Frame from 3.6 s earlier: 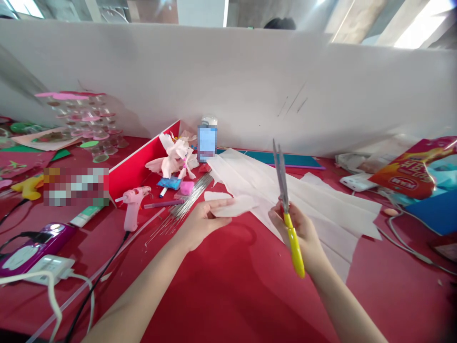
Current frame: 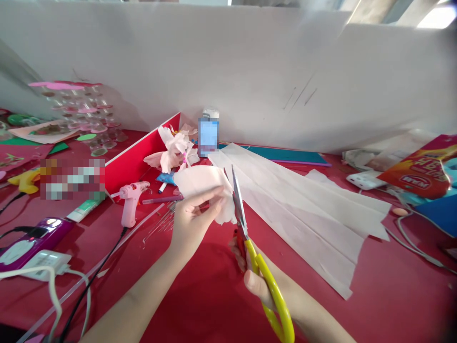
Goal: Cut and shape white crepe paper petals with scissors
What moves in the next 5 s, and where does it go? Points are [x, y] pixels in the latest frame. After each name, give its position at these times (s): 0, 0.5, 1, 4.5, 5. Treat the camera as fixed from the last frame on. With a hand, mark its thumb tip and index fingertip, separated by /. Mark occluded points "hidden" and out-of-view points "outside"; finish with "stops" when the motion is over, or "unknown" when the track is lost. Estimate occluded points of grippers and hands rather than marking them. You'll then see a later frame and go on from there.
scissors with red and yellow handles: hidden hidden [246, 243] [264, 233] [278, 236]
white crepe paper petal stack: [208, 188] [210, 188] [210, 189] [211, 185] [230, 200]
left hand: [224, 200]/[223, 188] [228, 202]/[226, 189] [229, 202]/[228, 190] [212, 194]/[219, 177] [235, 207]/[241, 194]

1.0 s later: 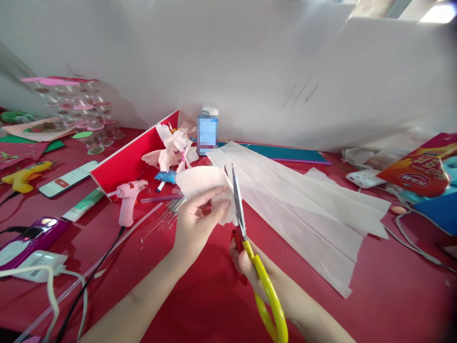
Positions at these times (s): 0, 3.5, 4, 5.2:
scissors with red and yellow handles: [246, 243] [264, 232] [278, 236] [263, 239]
white crepe paper petal stack: [208, 188] [210, 183] [229, 199] [214, 184]
left hand: [228, 201]/[227, 189] [211, 193]/[218, 175] [234, 206]/[241, 192] [224, 201]/[219, 176]
right hand: [233, 253]/[238, 264] [249, 226]/[256, 243] [253, 234]/[252, 233] [252, 243]/[247, 255]

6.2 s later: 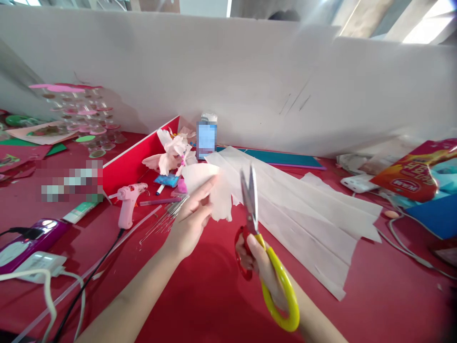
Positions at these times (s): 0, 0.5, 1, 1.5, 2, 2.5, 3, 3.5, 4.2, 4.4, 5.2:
scissors with red and yellow handles: [257, 236] [275, 230] stops
white crepe paper petal stack: [210, 186] [222, 212] [234, 220] [237, 226] [238, 225] [240, 226] [243, 232] [240, 232] [231, 218] [228, 215] [222, 208]
left hand: [215, 201]/[216, 177] [226, 222]/[231, 205] [237, 242]/[233, 212] [233, 239]/[228, 219] [235, 242]/[230, 222] [235, 232]/[234, 222] [237, 242]/[240, 235] [239, 245]/[245, 240] [229, 227]/[239, 216] [228, 225]/[237, 213] [227, 223]/[230, 213]
right hand: [247, 230]/[252, 250] [276, 237]/[279, 238] [245, 223]/[249, 232] [248, 223]/[250, 230] [249, 223]/[250, 229] [252, 223]/[252, 229] [252, 224]/[251, 229] [250, 223]/[248, 228] [239, 252]/[235, 253] [224, 237]/[222, 249] [283, 250]/[281, 230]

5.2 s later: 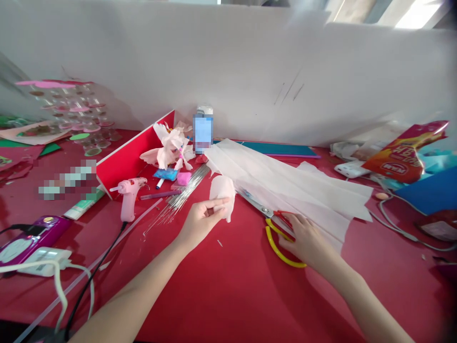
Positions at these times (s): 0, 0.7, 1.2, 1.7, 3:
scissors with red and yellow handles: [273, 216] [289, 219] [266, 254] [268, 221] [269, 203]
white crepe paper petal stack: [223, 195] [218, 190] [212, 181] [224, 190] [233, 204]
left hand: [228, 209]/[230, 200] [226, 203]/[226, 195] [218, 198]/[220, 189] [228, 211]/[233, 199] [233, 213]/[237, 202]
right hand: [282, 234]/[280, 215] [284, 231]/[288, 222] [268, 279]/[258, 265] [255, 219]/[254, 235] [244, 206]/[256, 214]

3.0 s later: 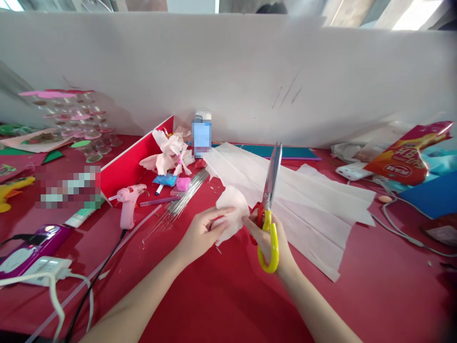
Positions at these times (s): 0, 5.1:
scissors with red and yellow handles: [267, 211] [284, 214]
white crepe paper petal stack: [231, 212] [207, 190]
left hand: [230, 222]/[235, 210] [210, 205]/[208, 183]
right hand: [242, 214]/[255, 221] [282, 218]/[290, 221]

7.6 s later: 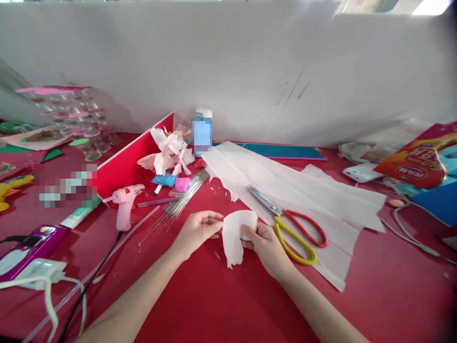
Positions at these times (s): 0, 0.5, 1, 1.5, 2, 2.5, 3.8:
white crepe paper petal stack: [236, 233] [232, 237] [237, 232] [236, 226] [239, 225] [239, 225] [224, 219]
left hand: [223, 222]/[224, 219] [236, 236]/[224, 241] [239, 240]/[226, 241] [244, 236]/[236, 231] [244, 241]/[236, 234] [242, 241]/[236, 230] [223, 220]/[223, 227]
right hand: [239, 223]/[237, 230] [254, 220]/[234, 229] [241, 229]/[235, 250] [244, 232]/[229, 240] [243, 233]/[235, 251] [249, 233]/[240, 250] [232, 240]/[222, 230]

